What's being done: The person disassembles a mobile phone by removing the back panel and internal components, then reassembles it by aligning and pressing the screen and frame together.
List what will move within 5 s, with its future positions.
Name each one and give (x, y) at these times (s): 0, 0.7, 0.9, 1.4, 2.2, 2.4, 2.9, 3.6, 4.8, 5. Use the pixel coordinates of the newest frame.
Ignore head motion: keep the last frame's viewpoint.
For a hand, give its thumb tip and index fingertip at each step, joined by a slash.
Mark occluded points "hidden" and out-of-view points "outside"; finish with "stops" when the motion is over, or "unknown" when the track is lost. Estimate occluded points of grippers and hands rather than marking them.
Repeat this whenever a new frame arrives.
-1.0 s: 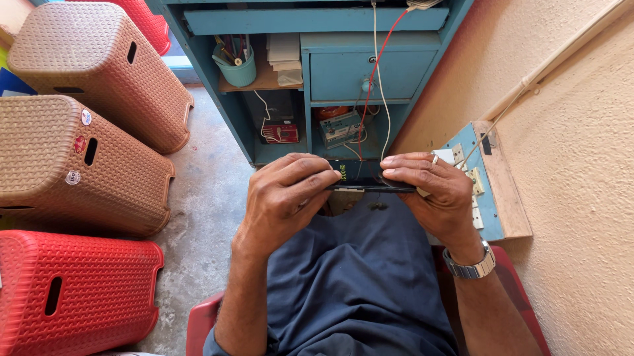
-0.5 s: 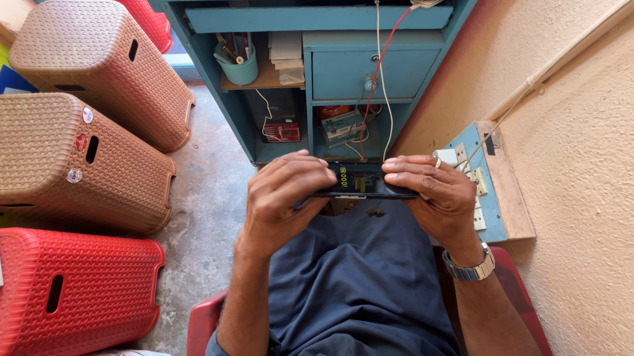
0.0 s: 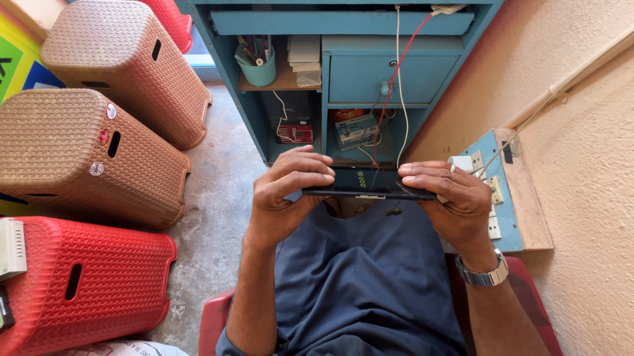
black smartphone: (369, 182) (371, 180) (370, 180) (374, 181) (367, 183) (364, 183) (374, 190) (374, 195) stops
left hand: (335, 196)/(331, 179) (333, 190)/(332, 180) (334, 192)/(331, 180) (336, 194)/(332, 177) (333, 200)/(327, 176) (344, 208)/(340, 174) (372, 207)/(382, 186) (374, 207)/(378, 192) (373, 211)/(376, 196) (373, 214)/(375, 200)
right hand: (408, 191)/(407, 177) (408, 188)/(409, 176) (407, 189)/(408, 177) (415, 186)/(413, 176) (406, 193)/(407, 181) (404, 194)/(403, 182) (404, 200)/(394, 186) (394, 209)/(393, 190) (393, 211)/(392, 194) (393, 212)/(392, 196)

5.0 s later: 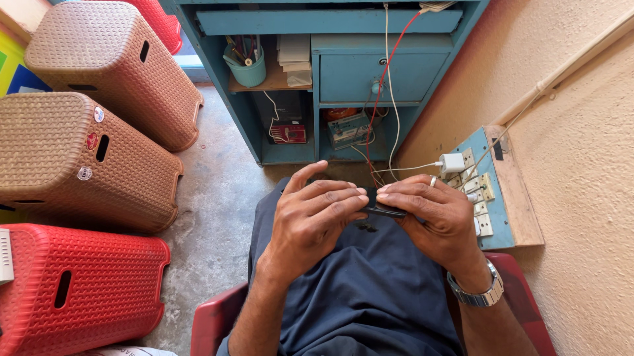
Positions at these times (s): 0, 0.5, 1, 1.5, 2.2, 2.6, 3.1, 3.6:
black smartphone: (364, 200) (362, 199) (360, 200) (350, 190) (334, 191) (338, 197) (335, 202) (334, 208)
left hand: (363, 215)/(365, 201) (360, 217)/(357, 213) (355, 220)/(344, 200) (271, 177)/(297, 171) (332, 193)/(329, 178) (329, 201)/(333, 178) (327, 206)/(333, 169) (325, 212)/(333, 174)
right hand: (384, 213)/(382, 196) (386, 212)/(381, 197) (389, 210)/(380, 197) (393, 205)/(386, 195) (369, 226)/(359, 216) (383, 231)/(382, 218) (359, 245)/(369, 241) (345, 257)/(359, 255)

